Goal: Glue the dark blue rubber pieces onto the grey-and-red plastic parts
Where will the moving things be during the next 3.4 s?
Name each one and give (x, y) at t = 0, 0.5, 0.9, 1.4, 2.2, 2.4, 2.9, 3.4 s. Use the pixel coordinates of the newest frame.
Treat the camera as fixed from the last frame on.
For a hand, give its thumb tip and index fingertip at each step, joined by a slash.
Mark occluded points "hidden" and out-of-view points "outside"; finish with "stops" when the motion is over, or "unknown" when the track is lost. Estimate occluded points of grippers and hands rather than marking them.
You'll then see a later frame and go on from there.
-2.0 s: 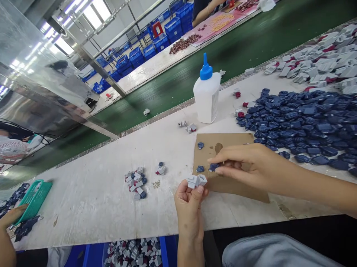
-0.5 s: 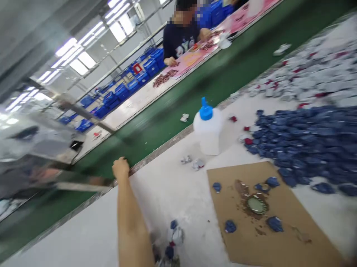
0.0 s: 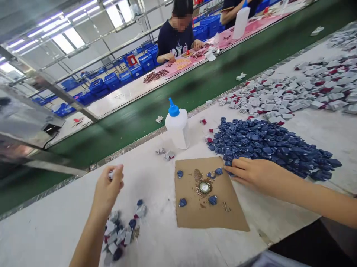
grey-and-red plastic part: (112, 175) (188, 266) (192, 262) (192, 251) (187, 244) (182, 240) (173, 245) (179, 245)
dark blue rubber piece: hidden hidden hidden hidden (217, 189) (197, 192) (201, 185) (196, 201)
left hand: (123, 165)/(121, 173) (186, 241)/(180, 230) (194, 239)/(191, 232) (195, 234)/(193, 229) (195, 232)/(192, 227) (193, 233)/(187, 222) (187, 235)/(183, 225) (194, 236)/(190, 231)
right hand: (235, 175)/(228, 172) (242, 170)/(229, 174) (240, 169)/(226, 175) (242, 188)/(230, 191) (219, 191)/(212, 191) (204, 191)/(192, 191) (205, 188)/(197, 187) (196, 205)/(200, 205)

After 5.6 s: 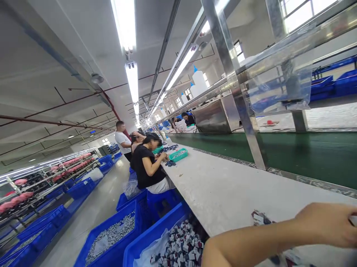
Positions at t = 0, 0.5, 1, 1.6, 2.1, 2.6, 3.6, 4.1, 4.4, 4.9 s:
grey-and-red plastic part: hidden hidden hidden hidden hidden hidden hidden outside (331, 152) outside

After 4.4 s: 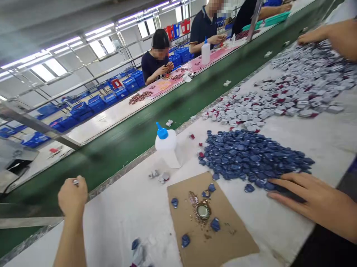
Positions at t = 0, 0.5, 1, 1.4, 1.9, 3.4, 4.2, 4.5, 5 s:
grey-and-red plastic part: (75, 182) outside outside outside outside hidden hidden hidden hidden
dark blue rubber piece: (269, 186) (264, 187) (244, 211) (204, 211) (216, 256) hidden hidden hidden hidden
grey-and-red plastic part: (169, 122) (169, 122) (169, 122) (169, 122) (169, 122) (113, 161) hidden hidden hidden
left hand: (86, 179)/(84, 186) outside/(143, 250) outside outside outside (126, 153)/(121, 151) outside outside outside

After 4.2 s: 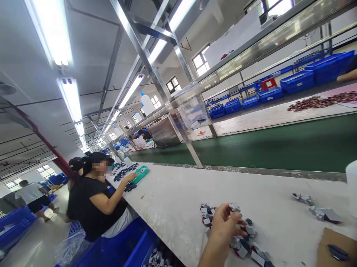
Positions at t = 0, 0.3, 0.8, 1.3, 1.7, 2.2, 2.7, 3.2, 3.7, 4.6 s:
grey-and-red plastic part: (233, 211) (239, 226) (289, 257) outside outside outside outside (287, 242) (287, 242) hidden
dark blue rubber piece: hidden hidden outside outside outside outside outside (297, 250) (297, 250) hidden
left hand: (242, 211)/(238, 210) (247, 229)/(245, 222) (284, 263)/(278, 252) outside outside outside outside outside/(257, 235) outside/(258, 241) (254, 256)/(260, 249)

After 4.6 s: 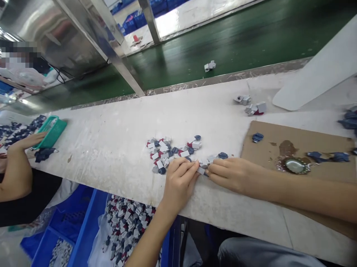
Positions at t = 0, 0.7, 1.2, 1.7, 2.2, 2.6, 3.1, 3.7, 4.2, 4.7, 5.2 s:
grey-and-red plastic part: (210, 66) (210, 66) (206, 107) (201, 168) (225, 172) (235, 172) (249, 184) (221, 178) hidden hidden hidden
dark blue rubber piece: hidden hidden hidden hidden outside (294, 161) (341, 196) hidden hidden hidden hidden
grey-and-red plastic part: outside outside outside outside outside outside outside outside outside (266, 27) (263, 187)
left hand: (196, 171)/(202, 163) (196, 74)/(189, 58) unknown

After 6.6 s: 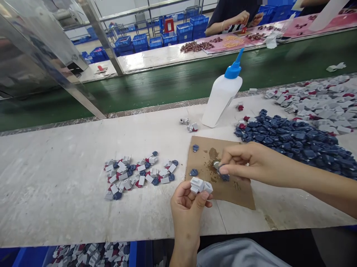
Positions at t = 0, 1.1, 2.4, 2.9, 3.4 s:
grey-and-red plastic part: (201, 186) (212, 188) hidden hidden hidden
dark blue rubber piece: (221, 170) (220, 185) hidden hidden hidden
grey-and-red plastic part: (280, 67) (280, 67) (280, 67) (280, 67) (171, 90)
left hand: (210, 187)/(201, 184) (222, 193)/(212, 190) (169, 167)/(174, 157) (169, 96)/(165, 86) (162, 99)/(158, 101)
right hand: (216, 171)/(227, 173) (217, 180)/(222, 184) unknown

